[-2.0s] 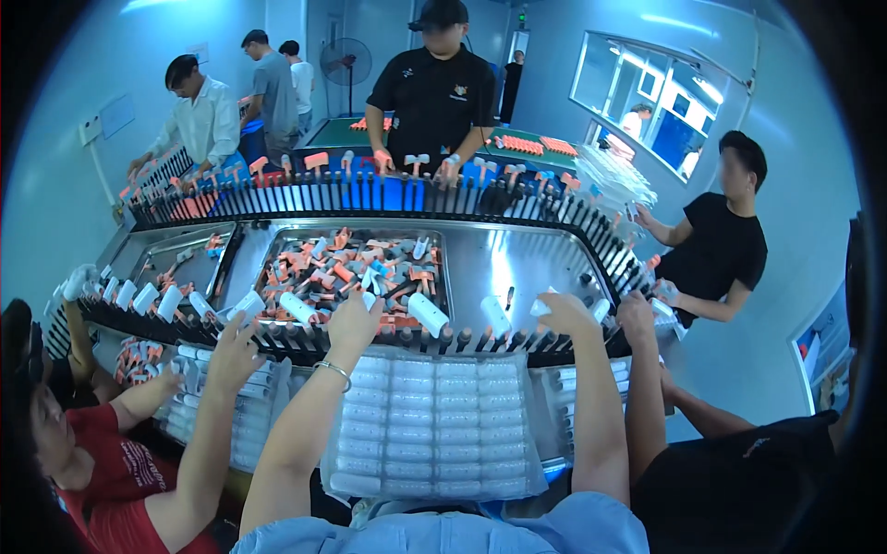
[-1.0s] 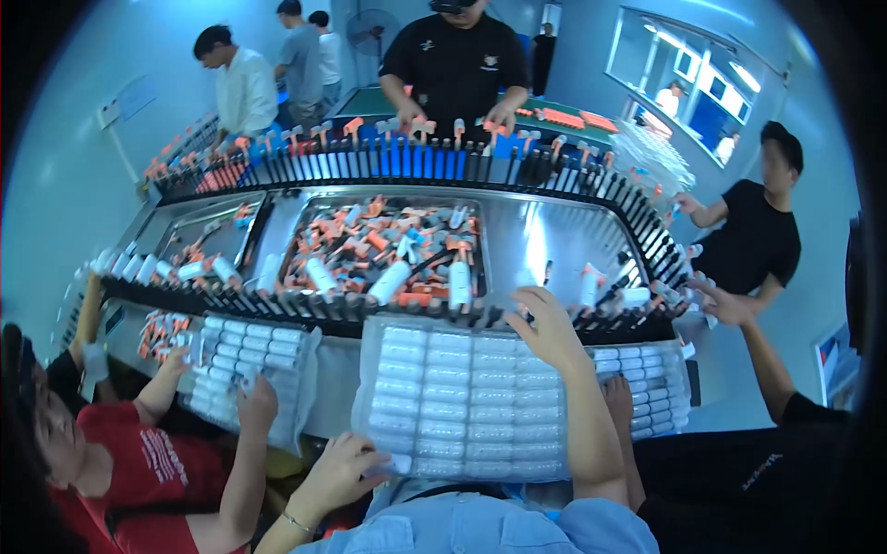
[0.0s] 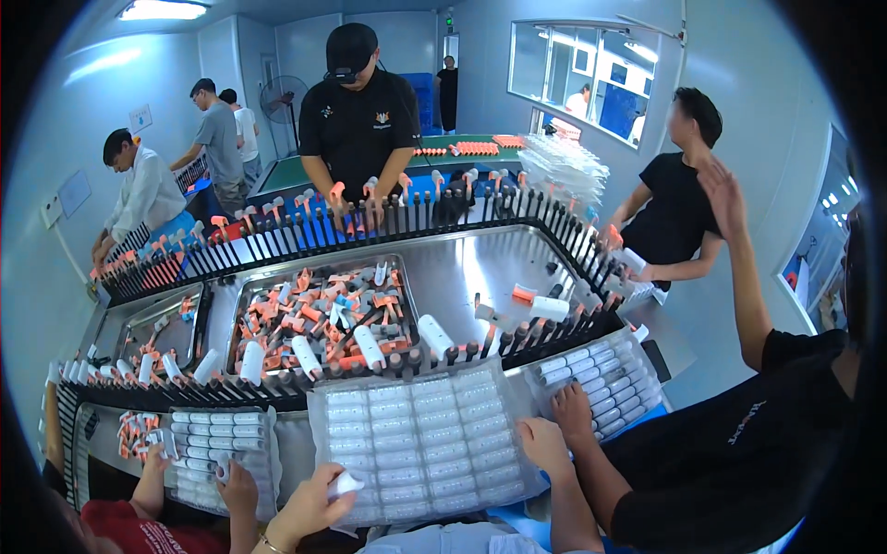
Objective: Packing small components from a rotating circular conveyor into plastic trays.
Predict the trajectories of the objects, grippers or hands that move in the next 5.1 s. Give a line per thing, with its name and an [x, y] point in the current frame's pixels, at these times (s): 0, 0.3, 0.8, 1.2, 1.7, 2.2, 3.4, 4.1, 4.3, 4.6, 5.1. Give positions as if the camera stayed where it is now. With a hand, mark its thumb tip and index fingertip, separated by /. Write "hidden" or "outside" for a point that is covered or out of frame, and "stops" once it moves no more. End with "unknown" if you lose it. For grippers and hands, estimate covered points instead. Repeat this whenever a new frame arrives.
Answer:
clear plastic tray: [420, 443] [425, 443] [424, 446] [424, 444] [430, 447] [411, 445] outside hidden hidden hidden hidden
white plastic shell: [344, 485] [356, 434] [346, 368] [459, 321] hidden hidden hidden hidden hidden hidden hidden
white plastic shell: hidden hidden hidden hidden hidden hidden hidden [329, 391] [329, 391] [331, 388] [253, 344]
left hand: [356, 503]/[345, 479] [364, 450]/[360, 419] [358, 378]/[357, 352] [461, 322]/[458, 319] [473, 325]/[452, 316] [355, 291]/[350, 290] [329, 427]/[334, 423] [328, 406]/[328, 388] [341, 403]/[340, 389] [348, 396]/[341, 387] [272, 345]/[262, 337]
right hand: [523, 424]/[522, 426] [525, 425]/[516, 428] [524, 445]/[525, 437] [525, 446]/[523, 438] [521, 452]/[516, 442] [540, 432]/[525, 431] outside outside outside [355, 423]/[355, 414] [372, 396]/[375, 384]

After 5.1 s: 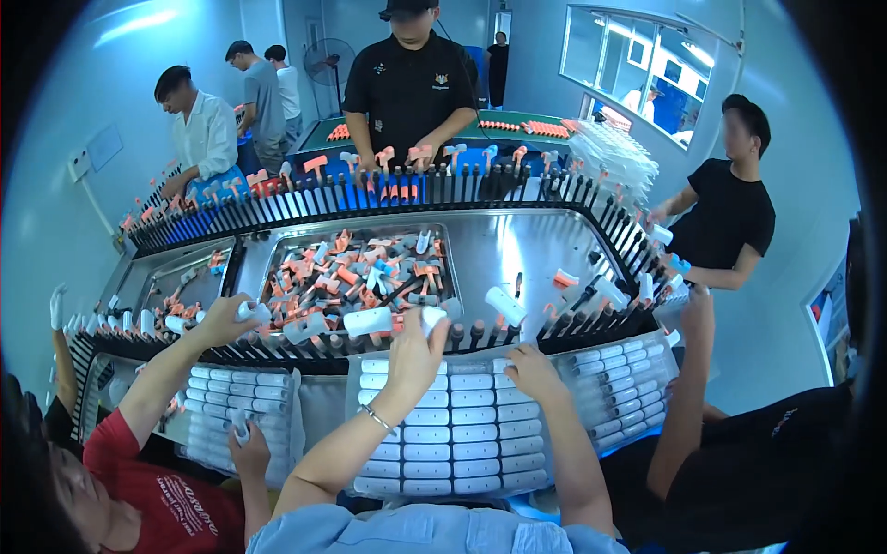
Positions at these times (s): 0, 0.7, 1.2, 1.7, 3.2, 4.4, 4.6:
white plastic shell: [432, 321] [335, 305] hidden hidden hidden hidden hidden
white plastic shell: [504, 367] [542, 370] [528, 378] [529, 378] [622, 312] hidden hidden
white plastic shell: [471, 381] [471, 381] [471, 381] [474, 362] [459, 369] stops
left hand: [445, 321]/[425, 311] [347, 307]/[325, 301] [474, 390]/[475, 383] [476, 370]/[468, 356] stops
right hand: [507, 369]/[508, 357] [553, 358]/[540, 359] [538, 362]/[526, 370] [537, 362]/[526, 372] [615, 303]/[622, 310] [505, 380]/[508, 374] [504, 387]/[504, 374]

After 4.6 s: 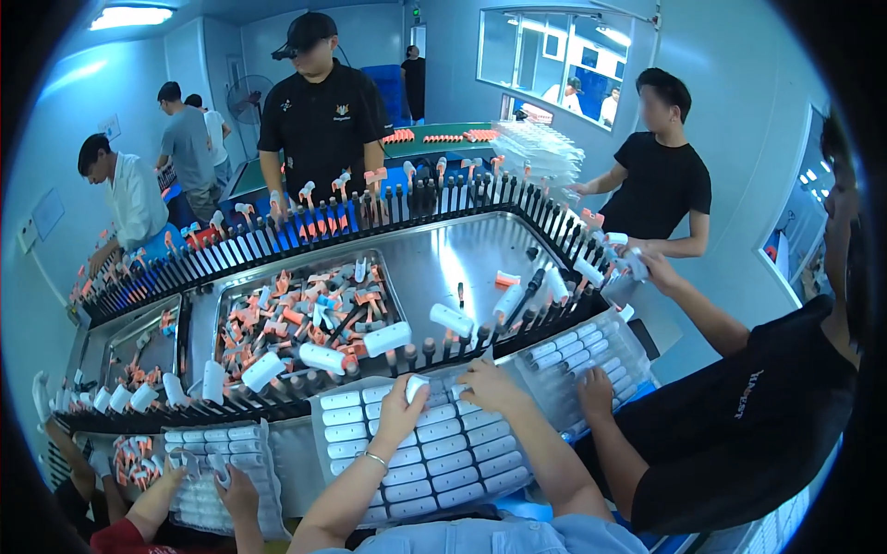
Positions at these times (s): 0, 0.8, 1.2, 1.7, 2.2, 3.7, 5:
white plastic shell: [462, 392] [460, 394] [465, 394] [467, 394] [559, 314] hidden hidden
white plastic shell: hidden hidden hidden hidden [475, 402] [470, 401] [527, 303]
right hand: [464, 396]/[463, 384] [452, 393]/[454, 395] [462, 385]/[459, 397] [463, 386]/[459, 395] [553, 305]/[553, 307] [464, 400]/[464, 391] [517, 302]/[525, 304]

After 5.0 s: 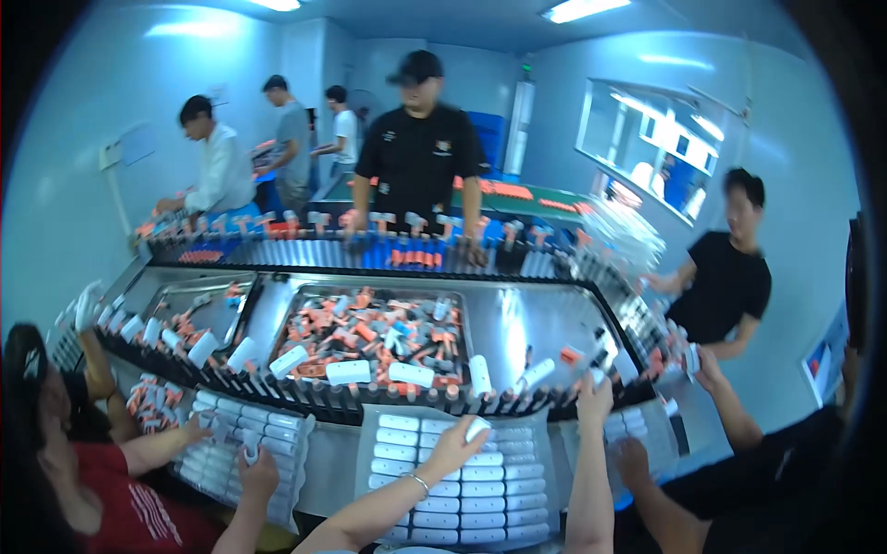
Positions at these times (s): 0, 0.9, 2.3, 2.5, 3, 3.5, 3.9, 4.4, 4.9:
white plastic shell: hidden [517, 429] [531, 365] hidden hidden hidden hidden hidden hidden
white plastic shell: hidden hidden hidden hidden [523, 493] [552, 447] [569, 363] hidden hidden
right hand: [587, 374]/[593, 378] [505, 426]/[509, 414] [528, 371]/[536, 369] [496, 364]/[510, 353] [520, 494]/[523, 487] [554, 449]/[561, 443] [562, 360]/[572, 364] [489, 366]/[501, 353] [515, 512]/[518, 502]

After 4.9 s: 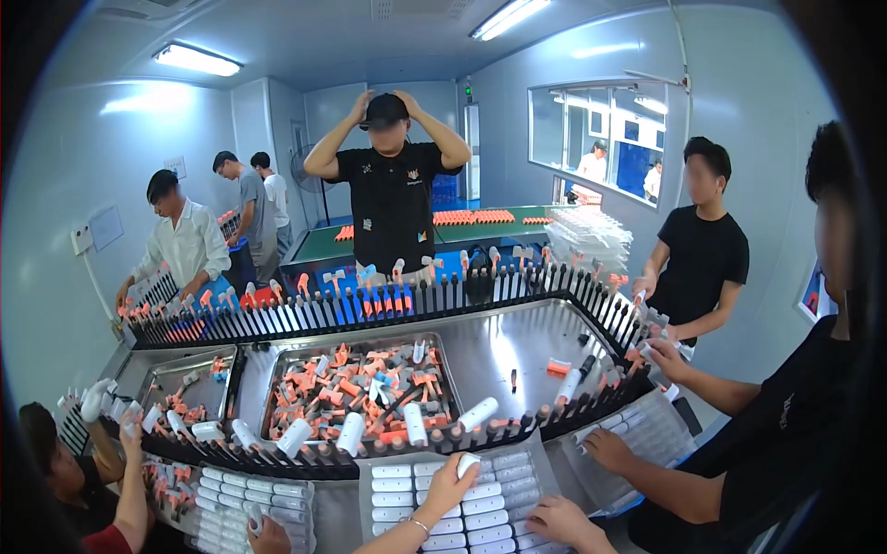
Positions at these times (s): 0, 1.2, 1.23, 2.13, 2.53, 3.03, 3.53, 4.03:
white plastic shell: [528, 526] [598, 385] [592, 381] hidden hidden hidden hidden hidden
white plastic shell: hidden hidden hidden hidden [523, 525] [533, 534] [589, 381] [548, 406]
right hand: [528, 528]/[529, 519] [586, 380]/[595, 383] [583, 379]/[594, 382] [507, 488]/[511, 472] [519, 535]/[519, 523] [532, 538]/[533, 523] [574, 375]/[581, 380] [538, 399]/[545, 397]

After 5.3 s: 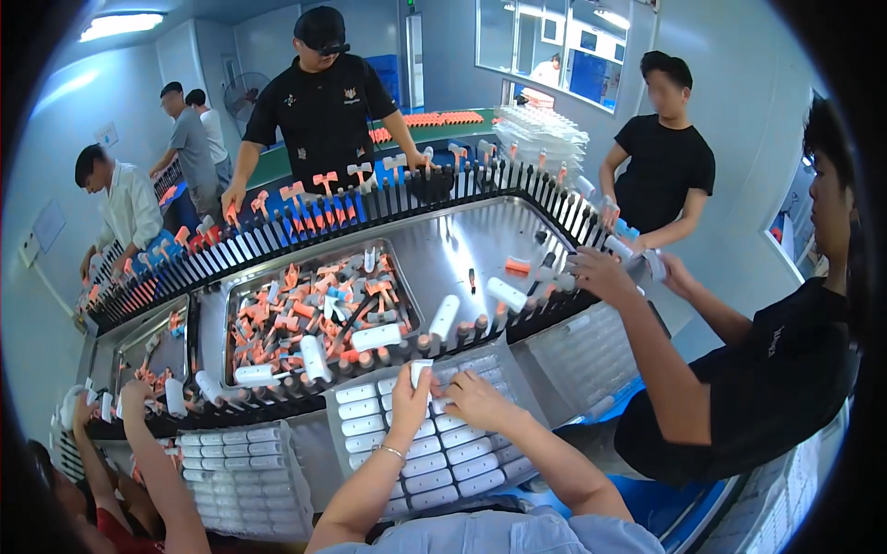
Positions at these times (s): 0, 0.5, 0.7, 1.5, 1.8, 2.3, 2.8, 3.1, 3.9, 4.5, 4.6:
white plastic shell: [420, 373] [425, 374] [426, 377] [427, 374] [426, 373] [430, 375] [429, 376] [426, 376] [451, 392] [465, 394] [469, 395]
white plastic shell: [443, 406] [501, 294] [459, 303] hidden hidden hidden hidden hidden hidden hidden hidden
white plastic shell: hidden [456, 419] [456, 419] [449, 421] [447, 412] [472, 398] [471, 393] [471, 394] [497, 374] [506, 284] [497, 289]
left hand: [428, 370]/[427, 368] [435, 371]/[432, 366] [435, 375]/[431, 368] [436, 372]/[430, 367] [433, 371]/[429, 366] [440, 374]/[433, 367] [439, 375]/[433, 368] [438, 377]/[432, 368] [464, 398]/[449, 377] [475, 403]/[464, 386] [476, 406]/[466, 388]
right hand: [449, 408]/[452, 392] [497, 303]/[498, 281] [453, 314]/[465, 301] [456, 424]/[454, 414] [452, 421]/[454, 403] [471, 391]/[469, 396] [468, 390]/[466, 393] [466, 392]/[466, 393] [493, 384]/[493, 368] [501, 288]/[513, 272] [492, 296]/[504, 275]

